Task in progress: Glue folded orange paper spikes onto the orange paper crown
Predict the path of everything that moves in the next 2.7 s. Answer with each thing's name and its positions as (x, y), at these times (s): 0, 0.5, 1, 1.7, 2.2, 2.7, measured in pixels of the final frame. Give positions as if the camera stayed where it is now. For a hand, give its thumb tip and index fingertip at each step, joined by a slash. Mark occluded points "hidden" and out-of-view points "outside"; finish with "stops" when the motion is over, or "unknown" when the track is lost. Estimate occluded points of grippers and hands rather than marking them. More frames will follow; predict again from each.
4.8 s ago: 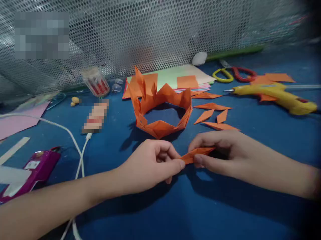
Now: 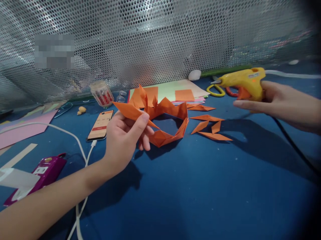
yellow hot glue gun: (247, 81) (251, 102) (244, 104) (248, 115) (229, 138) (230, 138)
folded orange paper spike: (131, 112) (155, 131) (184, 156) (175, 157) (173, 160) (173, 160)
left hand: (152, 112)/(145, 120) (163, 128)/(170, 127) (185, 178)/(190, 164) (169, 155)/(179, 157) (171, 157)/(172, 164) (170, 157)/(172, 164)
right hand: (232, 104)/(232, 97) (215, 121)/(232, 120) (213, 118)/(223, 123) (218, 123)/(233, 122) (213, 138)/(218, 137) (213, 138)/(218, 137)

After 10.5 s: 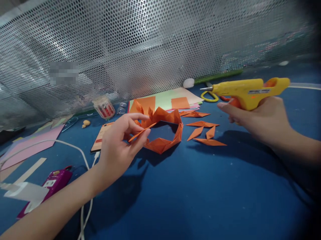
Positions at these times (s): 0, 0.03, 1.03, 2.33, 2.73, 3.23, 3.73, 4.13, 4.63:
orange paper crown: (160, 129) (160, 129) (160, 129) (160, 129) (162, 134) (163, 135) stops
folded orange paper spike: (142, 132) (142, 131) hidden (159, 133) (160, 133) (161, 132) (164, 135) (164, 136) (162, 135)
left hand: (148, 128)/(141, 136) (149, 127)/(141, 135) (156, 132)/(159, 134) (159, 153)/(155, 142) (163, 154)/(158, 158) (166, 152)/(166, 155) (168, 155)/(170, 158) (167, 156)/(168, 159) (163, 157)/(157, 160)

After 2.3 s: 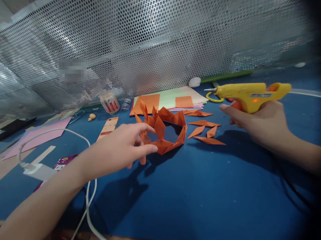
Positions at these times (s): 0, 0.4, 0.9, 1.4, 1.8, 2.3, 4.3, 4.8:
yellow hot glue gun: (252, 94) (250, 95) (250, 95) (250, 95) (250, 95) (250, 95) hidden (245, 97)
orange paper crown: (163, 130) (163, 130) (164, 130) (166, 132) (166, 131) (166, 130) (159, 124) (159, 124)
folded orange paper spike: (160, 128) (161, 128) (162, 127) (165, 130) (164, 131) (162, 130) (143, 121) (143, 121)
folded orange paper spike: (197, 132) (197, 132) (197, 132) (197, 132) (197, 132) (197, 132) hidden (174, 149)
left hand: (158, 145)/(155, 135) (163, 146)/(157, 150) (165, 145)/(165, 148) (167, 148)/(169, 150) (166, 149)/(166, 151) (162, 149)/(157, 152) (195, 139)/(200, 144) (177, 160)/(166, 148)

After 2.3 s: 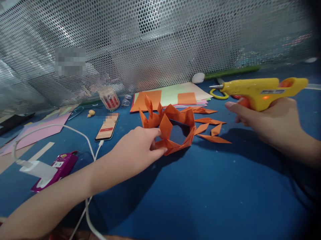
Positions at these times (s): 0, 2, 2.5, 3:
yellow hot glue gun: (263, 90) hidden (257, 92) (229, 138)
orange paper crown: (170, 128) (161, 121) stops
folded orange paper spike: (166, 127) (145, 117) stops
folded orange paper spike: (202, 129) hidden (179, 148) (168, 151)
left hand: (165, 148)/(159, 150) (200, 137)/(204, 142) (182, 160)/(170, 146) (171, 162)/(168, 151)

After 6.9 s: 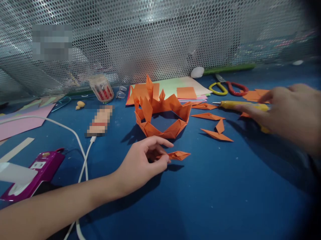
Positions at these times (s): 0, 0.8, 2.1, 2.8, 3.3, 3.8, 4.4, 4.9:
yellow hot glue gun: (256, 95) (251, 113) stops
folded orange paper spike: (179, 156) (190, 158) (192, 171) (193, 173) (196, 172) (196, 171) (198, 173) (194, 166)
left hand: (171, 158)/(173, 149) (184, 167)/(183, 160) (188, 176)/(182, 178) (188, 176)/(183, 179) (188, 180)/(183, 180) (189, 180)/(184, 179) (190, 180)/(185, 181) (188, 164)/(181, 171)

